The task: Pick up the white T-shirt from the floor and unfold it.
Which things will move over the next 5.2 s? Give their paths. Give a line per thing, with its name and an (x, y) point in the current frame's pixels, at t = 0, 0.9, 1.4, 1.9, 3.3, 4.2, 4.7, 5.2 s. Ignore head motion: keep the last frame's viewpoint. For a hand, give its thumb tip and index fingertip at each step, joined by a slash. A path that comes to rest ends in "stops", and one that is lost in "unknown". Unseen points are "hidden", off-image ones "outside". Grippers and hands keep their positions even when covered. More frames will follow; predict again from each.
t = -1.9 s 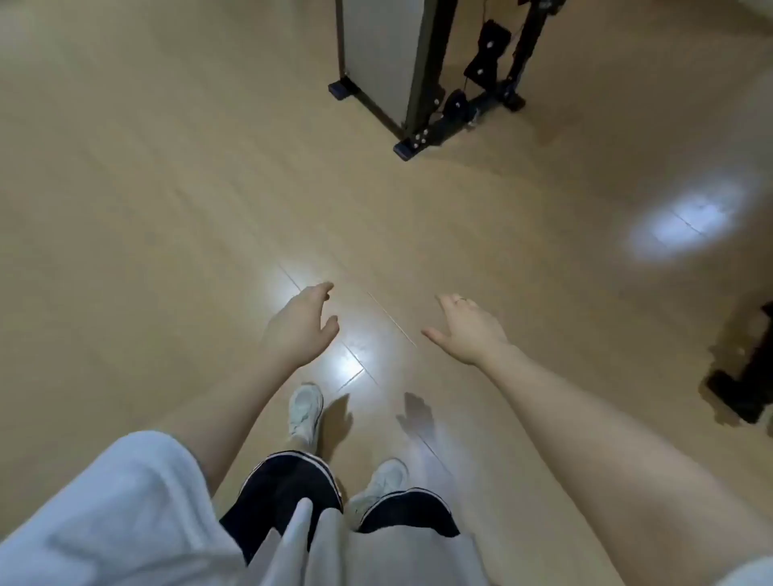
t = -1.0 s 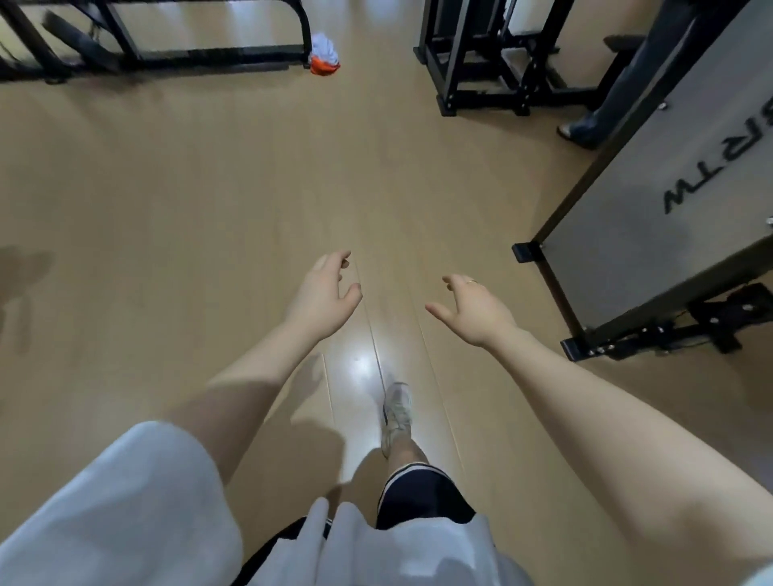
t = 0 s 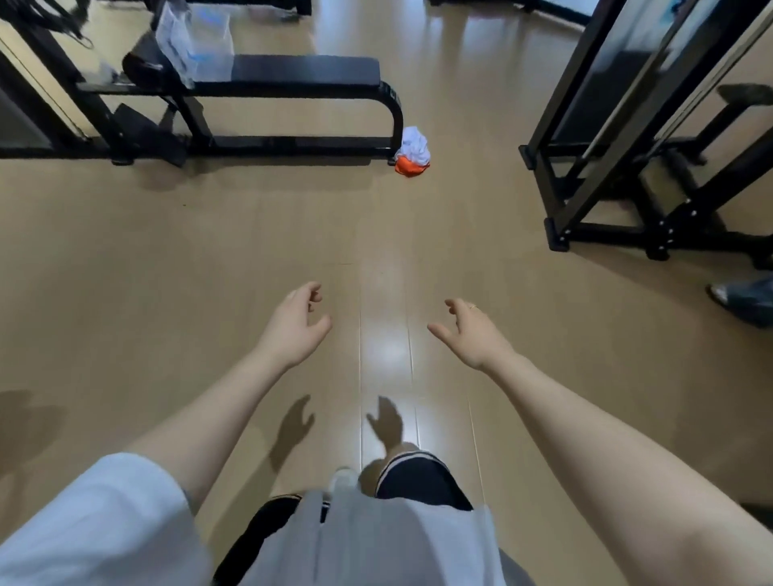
white sleeveless T-shirt: (414, 146) (414, 146) (414, 146) (414, 146) (443, 18) (395, 35) stops
left hand: (327, 314)/(317, 283) (365, 54)/(360, 49) (418, 2)/outside (428, 44)/(423, 48) outside outside (404, 10)/(402, 13) outside
right hand: (429, 324)/(447, 303) (423, 68)/(430, 72) (452, 31)/(458, 37) (445, 57)/(449, 63) (443, 3)/(443, 4) (408, 39)/(406, 46) (399, 17)/(404, 8) (400, 26)/(397, 26)

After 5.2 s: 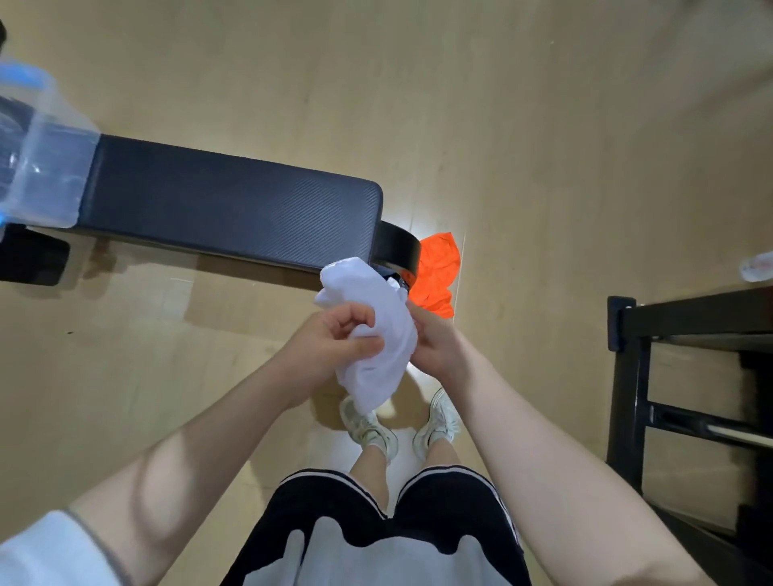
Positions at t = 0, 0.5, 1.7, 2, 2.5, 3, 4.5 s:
white sleeveless T-shirt: (377, 326) (389, 305) (397, 315) (409, 330) (398, 335) (412, 324) (437, 295)
left hand: (386, 346)/(379, 333) (355, 280)/(374, 296) (367, 288)/(372, 292) (398, 286)/(416, 305) (395, 294)/(414, 282) (358, 354)/(346, 359) (385, 249)/(388, 225)
right hand: (397, 299)/(385, 305) (397, 342)/(389, 339) (439, 330)/(416, 315) (421, 316)/(434, 309) (424, 300)/(424, 299) (497, 243)/(499, 257) (533, 317)/(529, 307)

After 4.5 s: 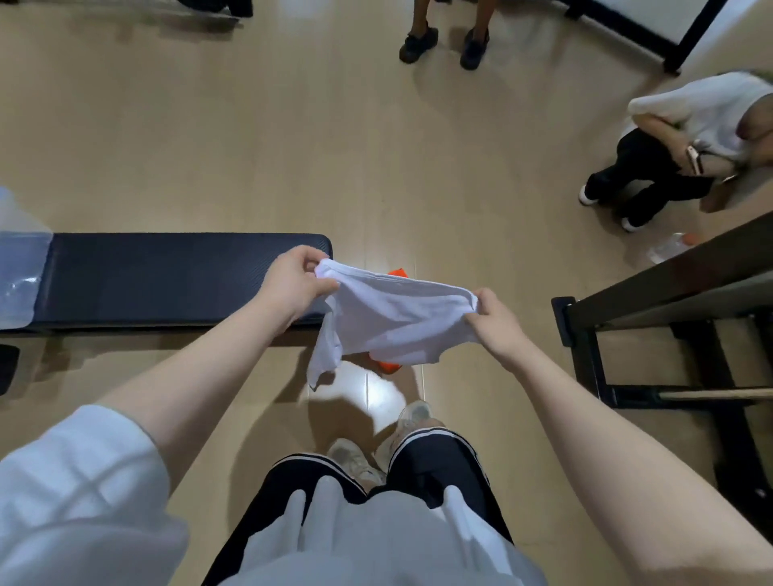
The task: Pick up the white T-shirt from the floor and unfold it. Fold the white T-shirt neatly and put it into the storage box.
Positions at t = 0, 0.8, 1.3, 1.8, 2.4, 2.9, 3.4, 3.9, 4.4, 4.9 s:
white sleeveless T-shirt: (389, 317) (451, 244) (399, 245) (296, 263) (202, 262) (208, 273) (208, 273) (204, 284) (203, 282) (226, 286)
left hand: (332, 281)/(331, 261) (430, 144)/(440, 142) (331, 176)/(345, 185) (220, 189)/(236, 197) (75, 200)/(90, 199) (92, 267)/(109, 266) (151, 326)/(161, 335) (159, 343)/(159, 344) (212, 344)/(217, 356) (246, 331)/(260, 331)
right hand: (465, 314)/(463, 308) (548, 226)/(541, 230) (391, 281)/(385, 292) (248, 295)/(243, 297) (53, 291)/(54, 289) (126, 319)/(120, 319) (200, 327)/(192, 329) (197, 352)/(196, 349) (297, 346)/(305, 350) (329, 328)/(329, 322)

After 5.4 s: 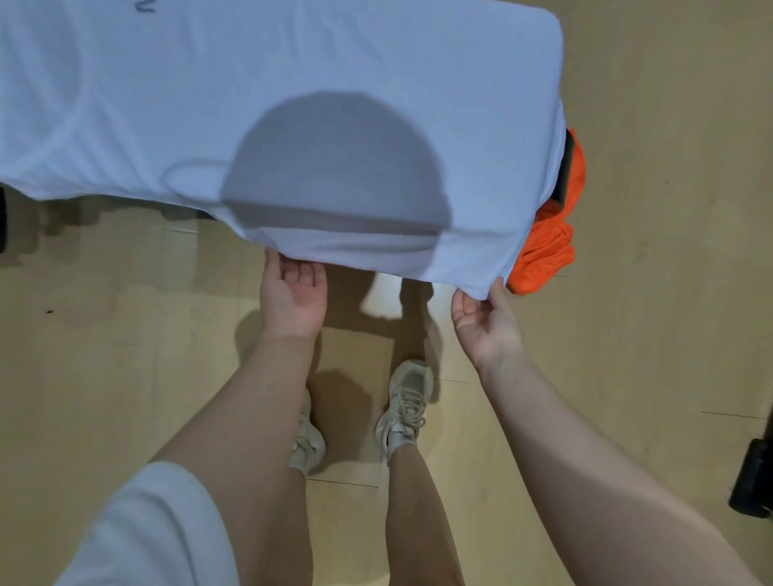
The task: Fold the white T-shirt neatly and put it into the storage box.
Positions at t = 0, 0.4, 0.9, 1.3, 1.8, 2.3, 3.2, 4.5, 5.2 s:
white sleeveless T-shirt: (290, 133) (288, 149) (276, 134) (273, 98) (250, 82) (230, 60) (266, 82) outside (272, 25)
left hand: (278, 243)/(294, 243) (224, 243)/(236, 231) (177, 227)/(171, 229) (188, 111)/(200, 115) (94, 157)/(102, 162) (5, 158)/(25, 182) outside outside outside
right hand: (487, 274)/(482, 271) (490, 291)/(485, 294) (520, 290)/(537, 300) (525, 158)/(531, 173) (204, 120)/(217, 110) (206, 90)/(219, 94) outside (438, 39)/(426, 13) (505, 3)/(505, 41)

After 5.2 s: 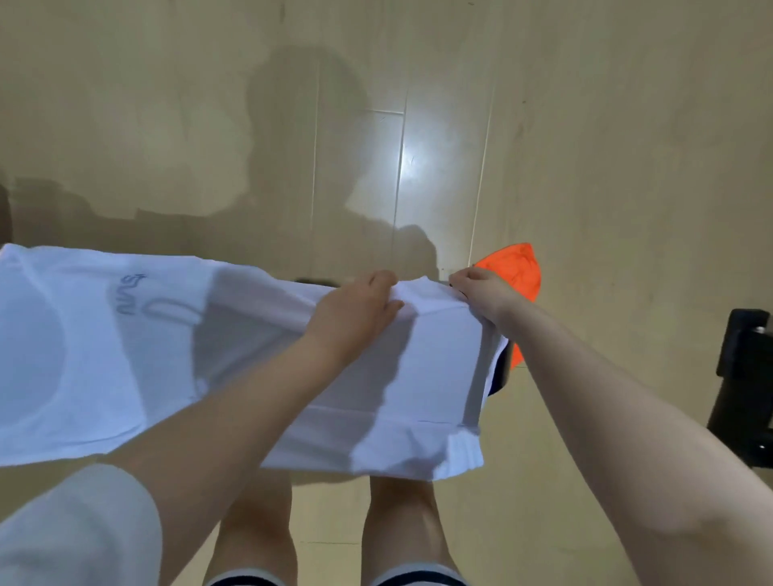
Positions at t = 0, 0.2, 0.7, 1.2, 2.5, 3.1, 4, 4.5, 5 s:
white sleeveless T-shirt: (248, 356) (257, 356) (250, 368) (249, 385) (183, 386) (203, 375) (216, 375) (234, 381) (232, 386)
left hand: (395, 293)/(386, 275) (387, 294)/(378, 279) (357, 357)/(357, 360) (299, 395)/(314, 375) (64, 255)/(79, 286) (88, 278)/(70, 285) (291, 373)/(288, 354) (289, 353)/(302, 323) (290, 309)/(277, 312)
right hand: (446, 276)/(448, 296) (432, 277)/(438, 287) (507, 320)/(508, 322) (519, 341)/(540, 358) (184, 369)/(192, 357) (284, 351)/(275, 318) (441, 381)/(437, 372) (489, 351)/(500, 346) (506, 305)/(504, 304)

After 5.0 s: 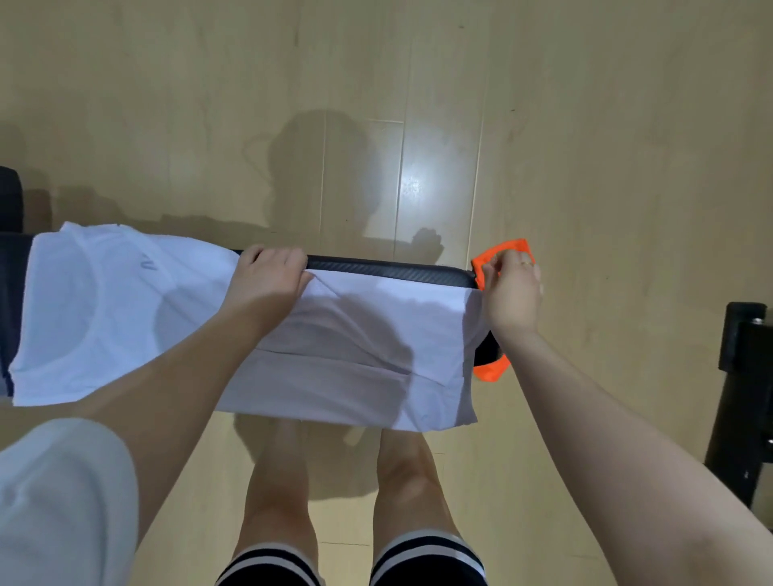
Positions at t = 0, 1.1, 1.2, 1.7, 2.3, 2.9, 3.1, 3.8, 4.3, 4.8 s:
white sleeveless T-shirt: (248, 332) (197, 330) (179, 330) (173, 321) (194, 321) (170, 324) (186, 336) (161, 380) (142, 358) (82, 383)
left hand: (299, 269)/(288, 271) (55, 297)/(74, 272) (54, 304)/(68, 274) (25, 268)/(41, 283) (10, 284)/(7, 273) outside (27, 406)/(23, 405) (11, 392)/(16, 388) (22, 373)/(25, 386) outside
right hand: (491, 266)/(490, 268) (106, 239)/(126, 259) (112, 248)/(111, 251) (133, 335)/(97, 312) (216, 325)/(210, 297) (210, 359)/(191, 336) (203, 383)/(191, 371) (97, 344)/(105, 339) (14, 253)/(8, 232) outside

